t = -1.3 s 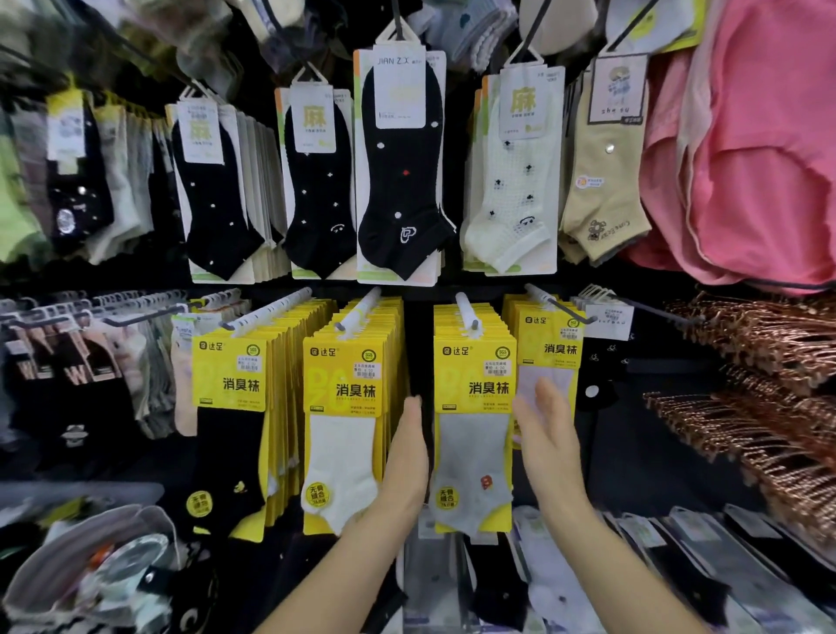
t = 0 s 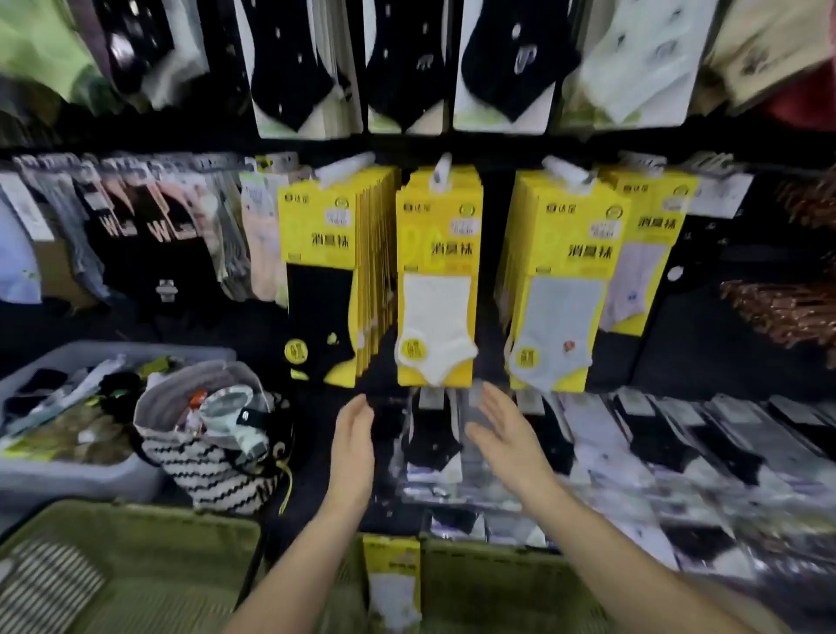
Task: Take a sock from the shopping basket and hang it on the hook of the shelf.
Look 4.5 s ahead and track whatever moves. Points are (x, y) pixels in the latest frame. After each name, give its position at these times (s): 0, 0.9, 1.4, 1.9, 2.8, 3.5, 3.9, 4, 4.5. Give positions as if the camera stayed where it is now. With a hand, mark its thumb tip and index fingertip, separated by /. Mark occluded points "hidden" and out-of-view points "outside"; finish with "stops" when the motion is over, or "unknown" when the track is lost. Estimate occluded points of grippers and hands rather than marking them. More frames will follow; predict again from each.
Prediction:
white socks on yellow card: (393, 582) (384, 586) (414, 580) (499, 481) (581, 297) (575, 300) (575, 286) stops
left hand: (367, 407)/(368, 390) (361, 588)/(349, 568) (407, 542)/(408, 543) (492, 425)/(489, 430) (555, 223)/(546, 178) (537, 184)/(539, 188) (516, 166)/(531, 176) unknown
right hand: (463, 425)/(477, 384) (413, 591)/(404, 569) (429, 531)/(427, 530) (514, 407)/(513, 411) (588, 179)/(587, 179) (621, 196)/(619, 190) (626, 153)/(596, 190) unknown

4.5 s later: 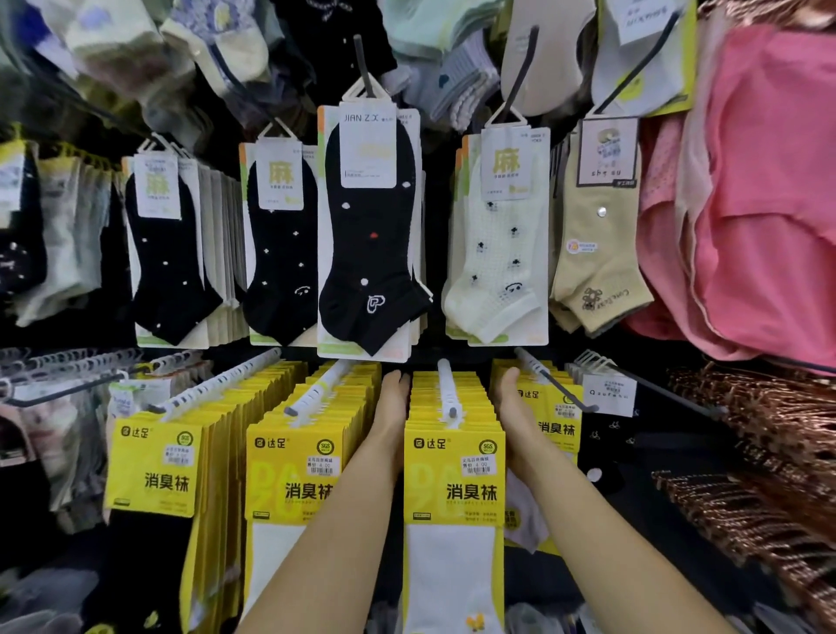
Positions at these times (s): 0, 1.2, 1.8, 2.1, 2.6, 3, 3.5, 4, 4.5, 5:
right hand: (509, 370)/(484, 394) (372, 498)/(383, 454) (370, 407)/(368, 406) (385, 384)/(375, 387) (378, 407)/(353, 411) (344, 431)/(309, 437) (289, 525)/(329, 463) (155, 583)/(212, 512) (136, 590)/(183, 514) outside

